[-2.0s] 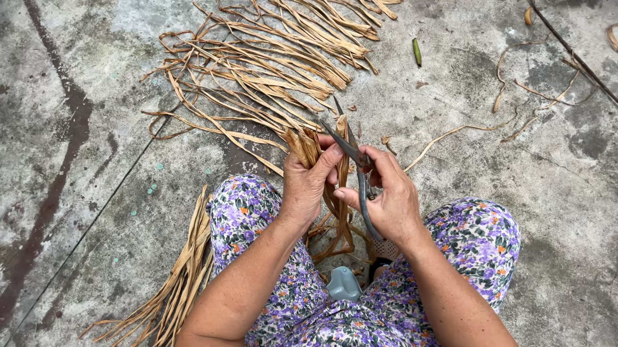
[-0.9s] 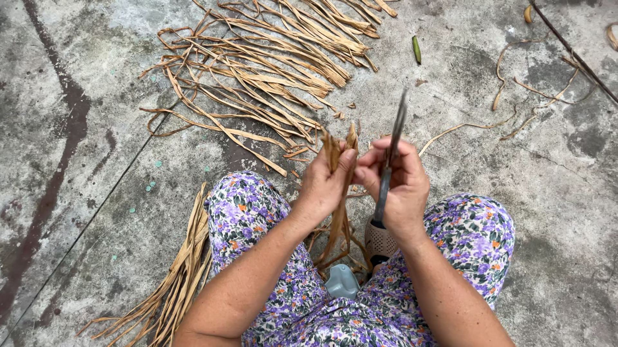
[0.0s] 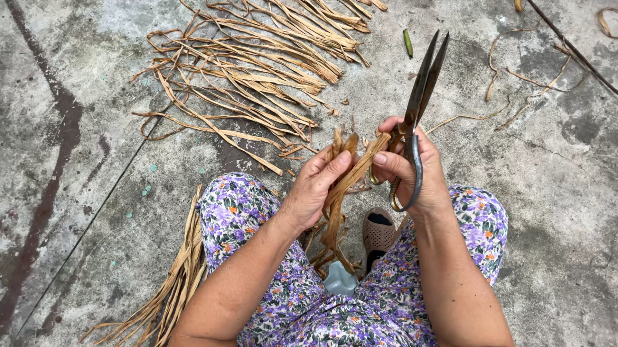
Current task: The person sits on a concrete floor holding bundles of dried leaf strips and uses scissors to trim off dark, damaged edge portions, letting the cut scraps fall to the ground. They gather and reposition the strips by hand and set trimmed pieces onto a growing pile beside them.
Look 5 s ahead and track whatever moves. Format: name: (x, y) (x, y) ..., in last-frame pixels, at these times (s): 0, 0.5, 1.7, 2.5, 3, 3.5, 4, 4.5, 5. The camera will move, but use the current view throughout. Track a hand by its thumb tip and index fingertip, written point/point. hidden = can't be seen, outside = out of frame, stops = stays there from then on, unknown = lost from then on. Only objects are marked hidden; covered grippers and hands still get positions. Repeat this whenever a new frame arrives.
large metal scissors: (408, 128) (384, 150) (341, 163) (438, 146) (337, 192) (316, 260) (378, 192) (375, 180) (408, 185)
bundle of dried leaf strips: (343, 178) (330, 181) (303, 172) (416, 133) (298, 149) (281, 152) (280, 135) (315, 172) (306, 166)
left hand: (344, 157)/(356, 157) (344, 157)/(345, 153) (311, 146)/(313, 141) (322, 147)/(343, 167) (288, 88)/(303, 86) (262, 71)/(280, 70) (293, 116)/(310, 118) (336, 173)/(331, 166) (328, 165)/(334, 156)
right hand: (375, 157)/(384, 128) (352, 166)/(370, 132) (320, 184)/(331, 161) (392, 139)/(413, 120) (318, 222)/(319, 199) (321, 280)/(313, 261) (362, 219)/(368, 184) (359, 208)/(371, 177) (388, 196)/(392, 182)

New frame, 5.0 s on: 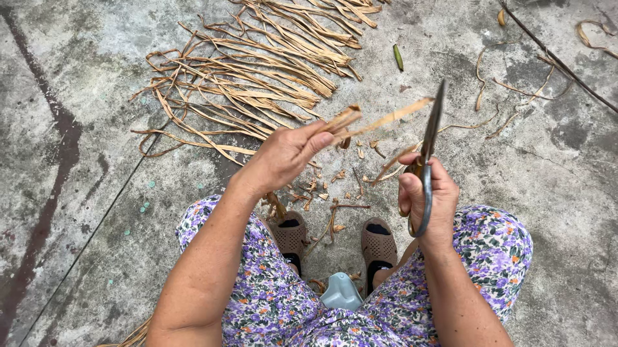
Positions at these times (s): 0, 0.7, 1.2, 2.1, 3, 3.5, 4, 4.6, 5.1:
large metal scissors: (423, 162) (408, 164) (411, 166) (367, 181) (457, 147) (463, 137) (468, 129) (496, 141) (532, 157)
bundle of dried leaf strips: (304, 143) (296, 136) (298, 142) (287, 127) (442, 126) (400, 154) (88, 275) (182, 295) (182, 295)
left hand: (330, 139)/(337, 132) (313, 130)/(323, 142) (318, 139)/(325, 150) (301, 122)/(324, 127) (421, 143)/(405, 104) (398, 150)/(407, 153) outside/(2, 288) (231, 190)/(228, 189) (262, 160)/(260, 134)
right hand: (400, 174)/(403, 161) (391, 176)/(388, 165) (398, 175)/(389, 167) (379, 183)/(348, 188) (422, 148)/(434, 128) unknown

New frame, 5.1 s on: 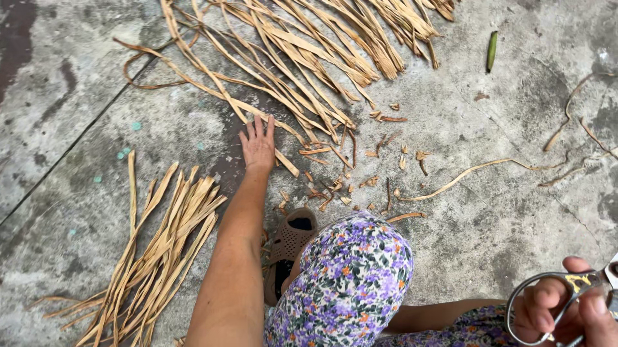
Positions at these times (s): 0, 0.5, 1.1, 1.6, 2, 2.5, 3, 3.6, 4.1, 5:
large metal scissors: (584, 289) (580, 291) (539, 268) (582, 264) (584, 272) (579, 275) (572, 277) (577, 287) (537, 285) (512, 294)
bundle of dried leaf strips: (232, 101) (261, 106) (253, 88) (445, 246) (427, 267) (436, 282) (434, 291) (417, 287) (437, 281) (397, 278)
left hand: (267, 137)/(271, 106) (272, 119)/(282, 105) (286, 77)/(281, 77) (465, 251)/(464, 229) (439, 262)/(442, 243) (430, 285)/(435, 265) (431, 292)/(439, 266) (429, 274)/(429, 263) (452, 304)/(444, 278) (427, 285)/(426, 264)
right hand: (598, 301)/(571, 279) (591, 299)/(568, 269) (519, 280)/(507, 244) (523, 267)/(549, 225) (511, 271)/(550, 236) (498, 298)/(537, 239) (489, 285)/(538, 241) (489, 287)/(547, 249) (457, 288)/(509, 254) (438, 292)/(490, 265)

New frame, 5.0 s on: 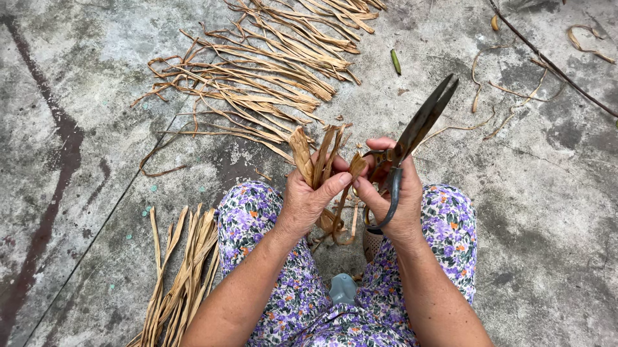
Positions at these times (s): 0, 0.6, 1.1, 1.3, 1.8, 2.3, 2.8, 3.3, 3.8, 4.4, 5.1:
large metal scissors: (397, 157) (406, 167) (405, 165) (402, 162) (411, 157) (356, 171) (349, 178) (354, 179) (383, 162) (410, 158) (409, 159)
bundle of dried leaf strips: (323, 178) (324, 179) (325, 180) (325, 179) (323, 178) (301, 167) (303, 169) (310, 170) (325, 178) (342, 188) (315, 182)
left hand: (345, 176)/(344, 167) (345, 180)/(344, 171) (345, 176)/(341, 175) (342, 173)/(340, 171) (347, 179)/(346, 168) (318, 158)/(317, 149) (325, 159)/(324, 153) (332, 162)/(330, 158) (332, 164)/(343, 145) (355, 182)/(365, 181) (331, 166)/(338, 166)
right hand: (354, 179)/(374, 143) (358, 178)/(382, 145) (359, 178)/(380, 149) (356, 177)/(376, 146) (361, 172)/(387, 142) (330, 201)/(354, 152) (321, 210)/(345, 168) (331, 200)/(344, 176) (350, 180)/(363, 160) (368, 168)/(393, 143) (372, 171)/(390, 142)

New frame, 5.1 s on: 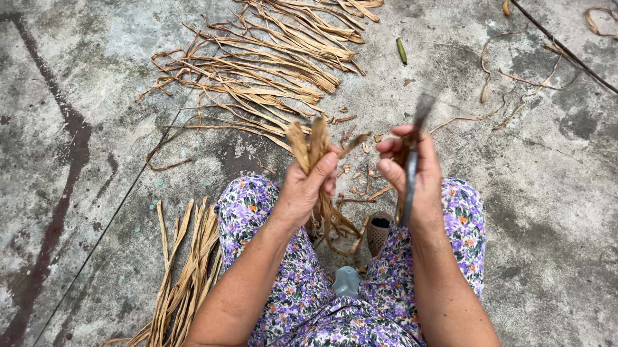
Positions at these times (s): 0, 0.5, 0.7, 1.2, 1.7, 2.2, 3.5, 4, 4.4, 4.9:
large metal scissors: (412, 149) (368, 171) (387, 158) (403, 149) (421, 146) (407, 151) (411, 157) (420, 150) (370, 177) (371, 180)
bundle of dried leaf strips: (317, 173) (307, 167) (311, 168) (356, 180) (340, 186) (328, 181) (321, 178) (333, 182) (301, 168) (303, 168)
left hand: (333, 157)/(340, 157) (322, 150)/(331, 150) (328, 153)/(337, 150) (368, 189)/(366, 148) (355, 175)/(364, 176) (354, 171)/(354, 166) (344, 175)/(342, 170) (355, 182)/(356, 173) (326, 168)/(324, 158) (325, 171)/(323, 160)
right hand: (374, 162)/(393, 132) (350, 193)/(355, 171) (360, 176)/(370, 156) (367, 164)/(385, 138) (383, 165)/(399, 136) (369, 166)/(387, 138) (373, 168)/(389, 145) (375, 166)/(396, 142) (354, 206)/(358, 166) (359, 209)/(360, 180)

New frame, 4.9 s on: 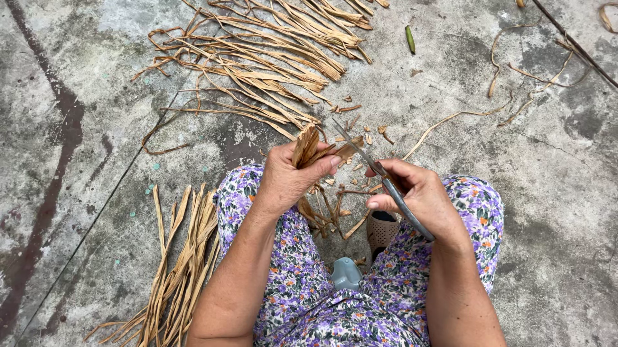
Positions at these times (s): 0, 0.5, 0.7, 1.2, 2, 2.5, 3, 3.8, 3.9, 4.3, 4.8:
large metal scissors: (380, 173) (411, 149) (419, 156) (411, 155) (449, 150) (432, 164) (421, 163) (408, 167) (414, 166) (424, 159) (417, 155)
bundle of dried leaf strips: (311, 159) (333, 165) (349, 166) (361, 172) (341, 180) (351, 168) (347, 170) (348, 175) (348, 173) (349, 172) (341, 172)
left hand: (334, 162)/(332, 151) (354, 160)/(359, 156) (362, 161)/(363, 157) (371, 180)/(362, 166) (353, 155)/(344, 152) (370, 171)/(364, 160) (365, 173)/(361, 167) (365, 176)/(360, 170) (365, 174)/(360, 169) (365, 172)/(356, 167) (356, 164)/(355, 160)
right hand: (367, 204)/(369, 174) (375, 167)/(387, 143) (371, 170)/(390, 143) (368, 173)/(391, 139) (400, 165)/(425, 135) (381, 169)/(408, 144) (375, 173)/(397, 146) (373, 175)/(391, 150) (375, 174)/(394, 150) (371, 175)/(399, 146) (369, 172)/(392, 140)

